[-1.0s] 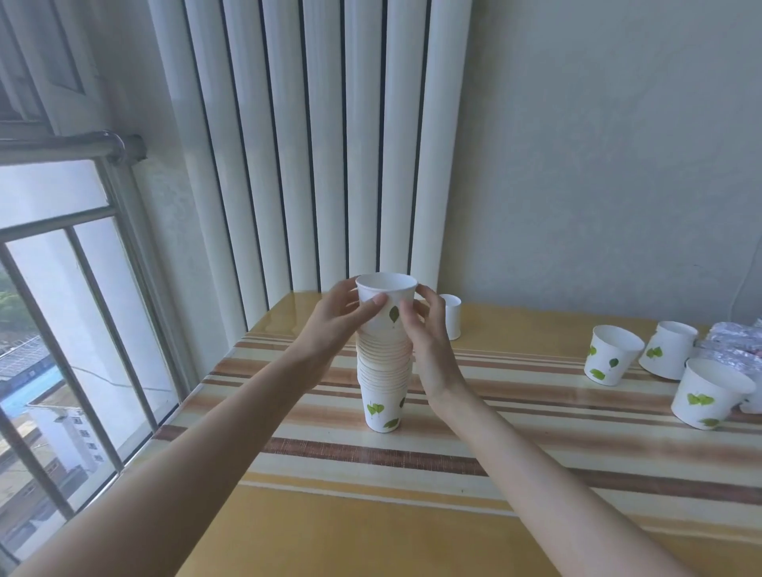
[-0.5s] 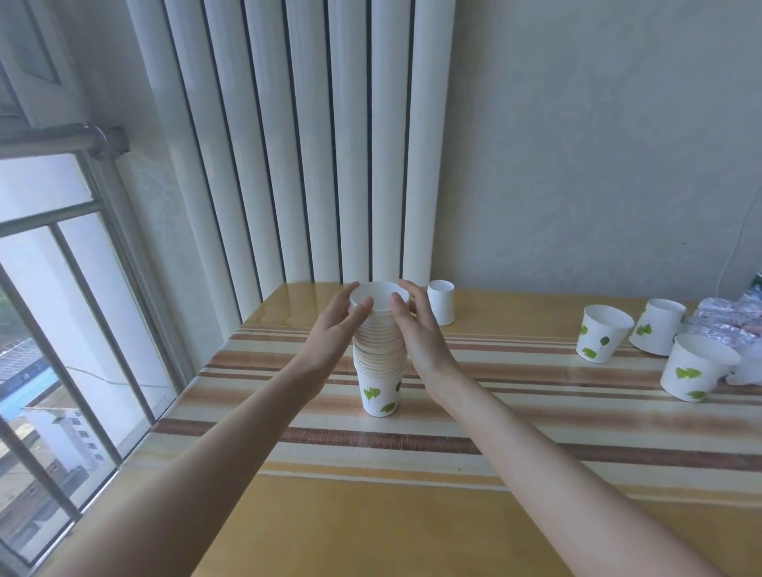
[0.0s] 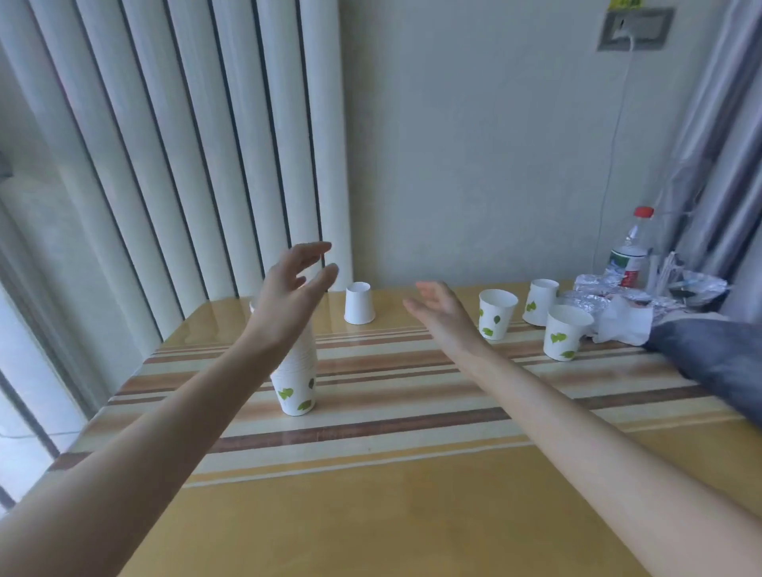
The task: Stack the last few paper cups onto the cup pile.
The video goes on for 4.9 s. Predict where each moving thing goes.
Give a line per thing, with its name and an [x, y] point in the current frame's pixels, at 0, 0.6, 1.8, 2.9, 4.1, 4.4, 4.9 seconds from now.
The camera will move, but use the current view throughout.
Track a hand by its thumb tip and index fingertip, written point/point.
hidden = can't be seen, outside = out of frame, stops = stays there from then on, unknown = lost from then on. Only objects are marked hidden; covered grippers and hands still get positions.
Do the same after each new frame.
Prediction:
white paper cup with green leaves: [495, 314] [495, 314] [297, 252] [279, 322] hidden hidden hidden
white paper cup with green leaves: [566, 332] [566, 332] [419, 256] [278, 303] hidden hidden hidden
white paper cup: [358, 303] [358, 303] [358, 303] [358, 303] [358, 303] [364, 298] [410, 309]
white paper cup with green leaves: [541, 302] [541, 302] [541, 302] [541, 302] [541, 302] [538, 300] [498, 298]
left hand: [333, 262]/[333, 240] [507, 329]/[466, 303] [316, 239]/[278, 214] [288, 322]/[272, 298] [384, 294]/[333, 277] [380, 291]/[343, 275] [416, 293]/[385, 301]
right hand: [406, 295]/[412, 280] [554, 338]/[591, 321] [405, 238]/[436, 212] [257, 292]/[287, 274] [524, 291]/[560, 281] [532, 294]/[558, 278] [501, 295]/[530, 288]

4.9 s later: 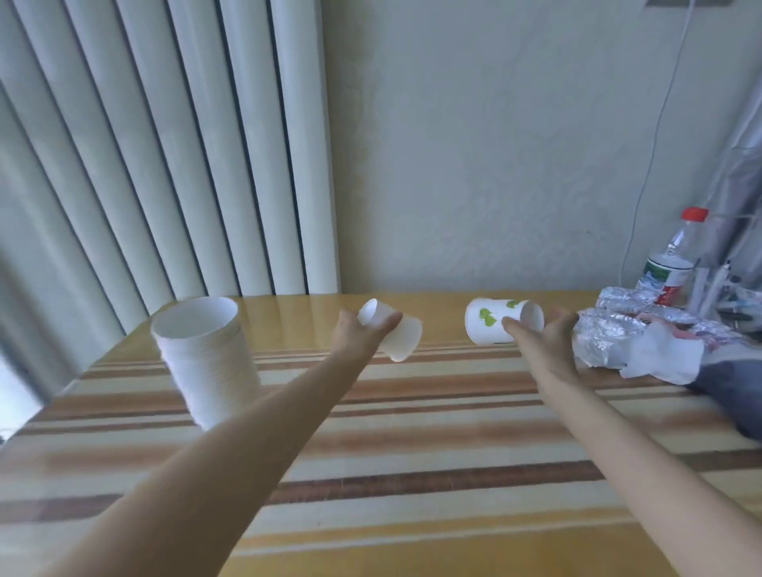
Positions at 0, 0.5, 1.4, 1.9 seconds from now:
white paper cup: [392, 330] [287, 227] [189, 302] hidden
white paper cup with green leaves: [502, 321] [433, 278] [222, 213] [179, 283]
left hand: [398, 311]/[363, 317] [298, 216]/[281, 262] [203, 322]/[201, 299] [140, 240]/[153, 235]
right hand: [507, 319]/[544, 309] [446, 278]/[448, 307] [196, 248]/[233, 229] [154, 318]/[201, 282]

